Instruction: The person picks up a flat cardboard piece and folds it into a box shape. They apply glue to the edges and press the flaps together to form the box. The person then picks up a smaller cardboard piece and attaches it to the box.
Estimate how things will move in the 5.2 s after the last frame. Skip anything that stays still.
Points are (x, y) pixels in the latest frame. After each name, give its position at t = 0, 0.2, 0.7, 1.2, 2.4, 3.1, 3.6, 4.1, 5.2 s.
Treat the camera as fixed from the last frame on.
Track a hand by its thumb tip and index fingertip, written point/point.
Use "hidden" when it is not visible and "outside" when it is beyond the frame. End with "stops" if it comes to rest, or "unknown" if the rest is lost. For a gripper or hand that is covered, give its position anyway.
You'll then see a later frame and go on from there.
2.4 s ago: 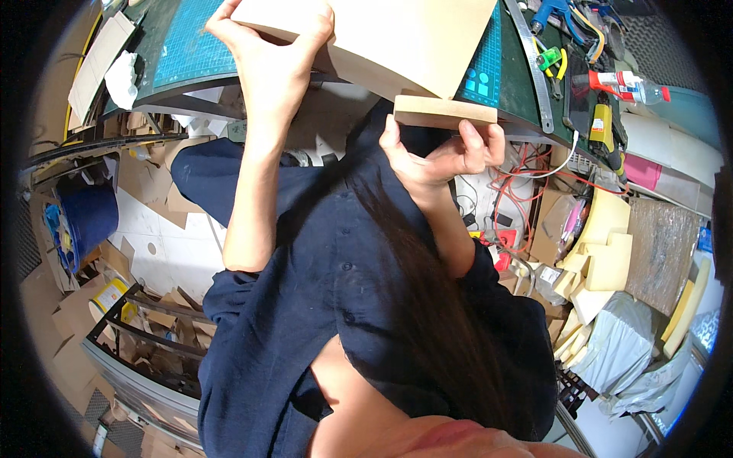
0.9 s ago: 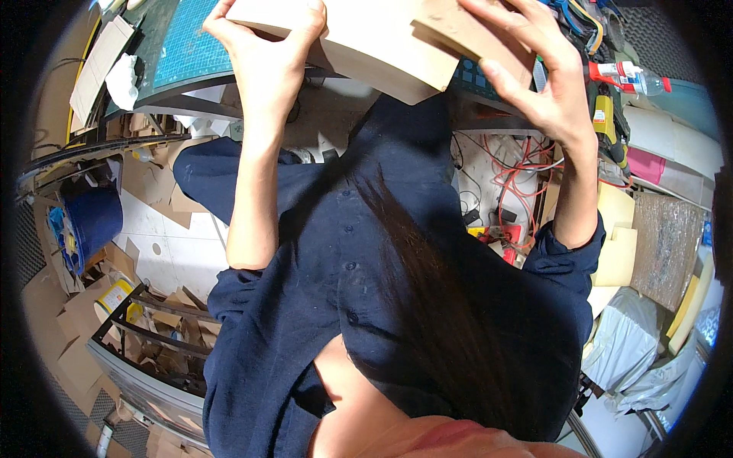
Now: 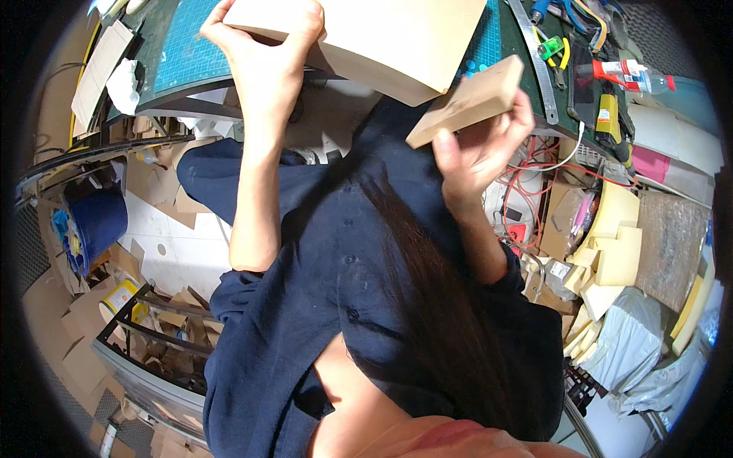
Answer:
large tan cardboard box: (372, 32) (370, 32) (378, 34) (379, 33) (369, 33) (369, 32) (365, 15) (371, 14) (360, 16)
small flat tan board: (467, 103) (451, 96) (468, 89) (470, 89) (471, 111) (443, 109) (472, 122) (470, 123) (465, 120)
left hand: (313, 9)/(234, 2) (316, 9)/(235, 3) (311, 16)/outside (313, 16)/outside (313, 8)/(234, 2) (311, 10)/(232, 3) (426, 116)/(431, 49) (431, 95)/(437, 65) (410, 107)/(444, 85)
right hand: (426, 130)/(512, 83) (408, 126)/(494, 72) (440, 125)/(487, 62) (435, 121)/(485, 65) (427, 134)/(503, 100) (414, 139)/(460, 77) (468, 148)/(490, 108) (468, 154)/(490, 107) (458, 150)/(481, 102)

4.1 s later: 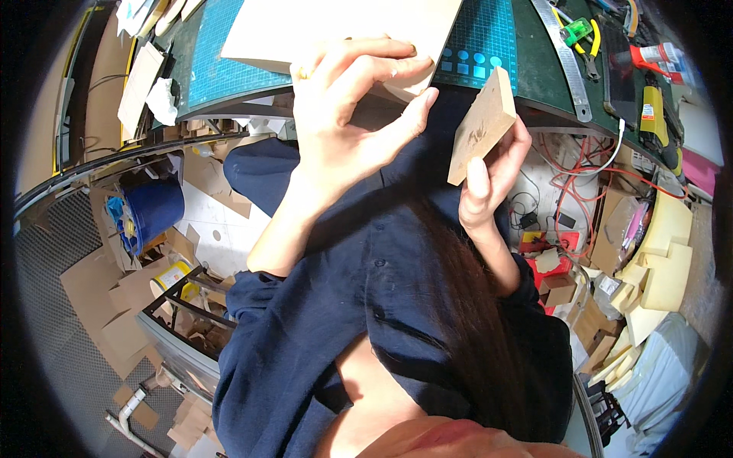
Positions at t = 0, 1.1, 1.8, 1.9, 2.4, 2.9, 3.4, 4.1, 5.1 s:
large tan cardboard box: (344, 25) (339, 28) (346, 29) (348, 29) (344, 33) (349, 31) (347, 32) (347, 36) (361, 33)
small flat tan board: (482, 124) (472, 121) (441, 96) (441, 95) (448, 74) (436, 140) (453, 137) (460, 138) (416, 75)
left hand: (424, 97)/(420, 66) (410, 112)/(433, 86) (394, 99)/(401, 47) (393, 98)/(402, 47) (385, 97)/(394, 44) (392, 102)/(394, 46) (413, 94)/(386, 49) (370, 74)/(377, 43) (404, 105)/(330, 17)
right hand: (474, 158)/(509, 105) (462, 155)/(494, 100) (408, 138)/(474, 70) (407, 138)/(474, 73) (400, 123)/(470, 60) (403, 176)/(453, 126) (426, 164)/(481, 118) (441, 167)/(486, 115) (443, 112)/(386, 55)

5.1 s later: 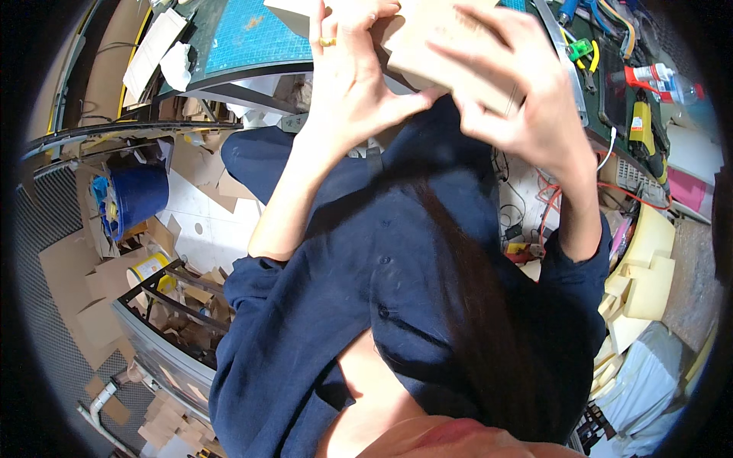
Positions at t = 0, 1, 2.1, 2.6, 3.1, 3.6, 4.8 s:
large tan cardboard box: (395, 23) (398, 5) outside outside stops
small flat tan board: (458, 57) outside outside stops
red and white glue bottle: (648, 77) (648, 77) (648, 77) (648, 77) (648, 77) (653, 75) (260, 23)
left hand: (428, 92)/outside (367, 71)/outside (327, 35)/outside (332, 41)/outside (333, 39)/(336, 14) (324, 46)/(323, 21) (344, 43)/(346, 14)
right hand: (473, 95)/(438, 35) outside outside (672, 84)/(693, 125) (651, 80)/(662, 86) (643, 68)/(650, 74) unknown

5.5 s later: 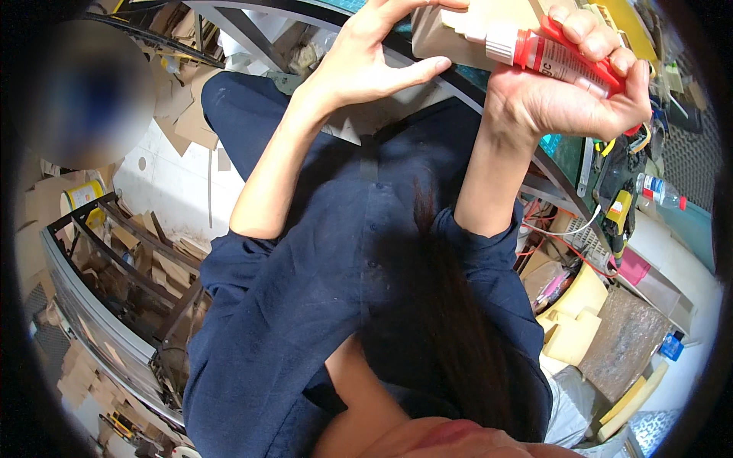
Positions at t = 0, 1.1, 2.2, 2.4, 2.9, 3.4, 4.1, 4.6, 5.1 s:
red and white glue bottle: (544, 55) (532, 37) (532, 36) (530, 36) (571, 62) (635, 179) (617, 182) (613, 181) (636, 196)
right hand: (646, 80)/(612, 70) (643, 58)/(612, 56) (638, 52)/(613, 53) (642, 59)/(617, 58) (663, 97)/(643, 82) (652, 234)/(640, 182) (630, 235)/(625, 192) (627, 230)/(621, 187) (629, 237)/(623, 197)

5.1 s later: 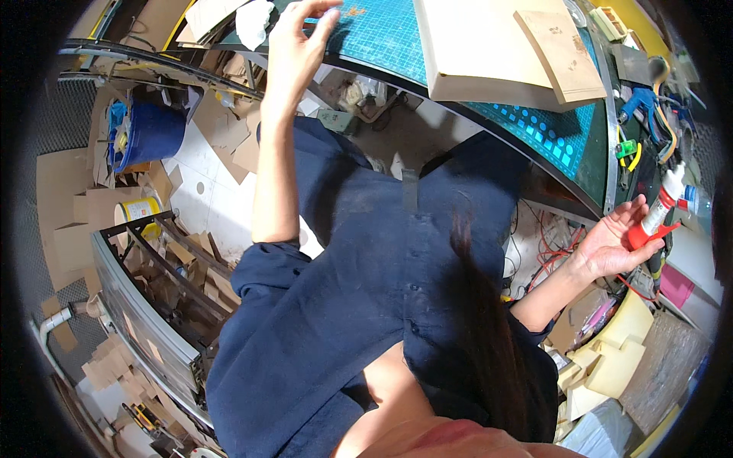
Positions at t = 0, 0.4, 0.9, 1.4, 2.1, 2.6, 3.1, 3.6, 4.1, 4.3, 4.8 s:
red and white glue bottle: (661, 206) (669, 247) (660, 239) (658, 229) (657, 221) (656, 210) (671, 269) (699, 216) (675, 183) (676, 185) (670, 180)
left hand: (338, 12)/(337, 3) (333, 12)/(328, 13) (419, 63)/(409, 55) (430, 77)/(431, 62) (438, 89)/(440, 59) (446, 89)/(442, 54) (422, 77)/(425, 61) (429, 79)/(438, 61) (434, 86)/(440, 66) (450, 100)/(448, 49) (450, 94)/(451, 46)
right hand: (660, 252)/(652, 209) (665, 282)/(665, 245) (658, 270)/(654, 231) (658, 263)/(652, 224) (658, 256)/(651, 217) (657, 237)/(651, 205) (668, 263)/(671, 257) (688, 202)/(692, 207) (660, 173)/(666, 179) (660, 173)/(667, 179) (692, 199)/(699, 202)

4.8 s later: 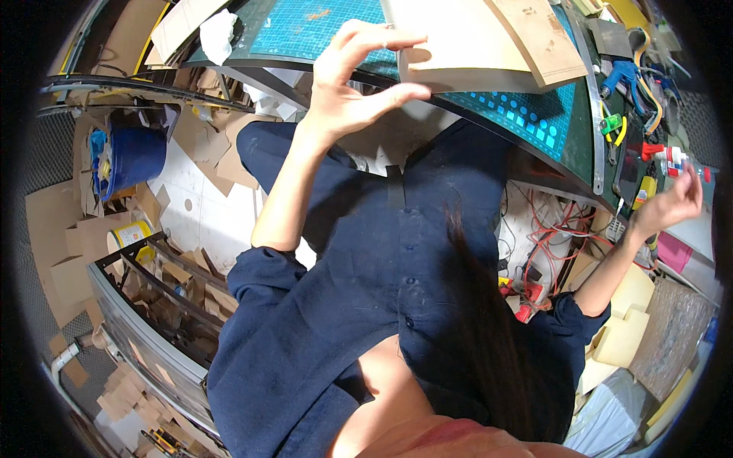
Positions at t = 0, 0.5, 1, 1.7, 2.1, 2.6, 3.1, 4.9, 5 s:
large tan cardboard box: (464, 37) (464, 37) (464, 37) (464, 37) (482, 40) (503, 94) (506, 96) (501, 88) (500, 88)
small flat tan board: (539, 38) (535, 35) (471, 49) (478, 30) (587, 137) (546, 173) (546, 179) (526, 167) (525, 178)
left hand: (425, 90)/(421, 41) (421, 79)/(421, 36) (353, 43)/(355, 22) (363, 57)/(354, 26) (408, 97)/(430, 12) (479, 157)/(508, 124) (482, 156)/(518, 130) (451, 117)/(484, 92) (448, 120)/(483, 92)
right hand: (683, 171)/(690, 172) (525, 60)/(551, 20) (475, 80)/(478, 13) (478, 70)/(495, 4) (566, 150)/(625, 129) (493, 195)/(561, 157) (497, 202)/(558, 166) (480, 151)/(544, 188) (481, 159)/(549, 193)

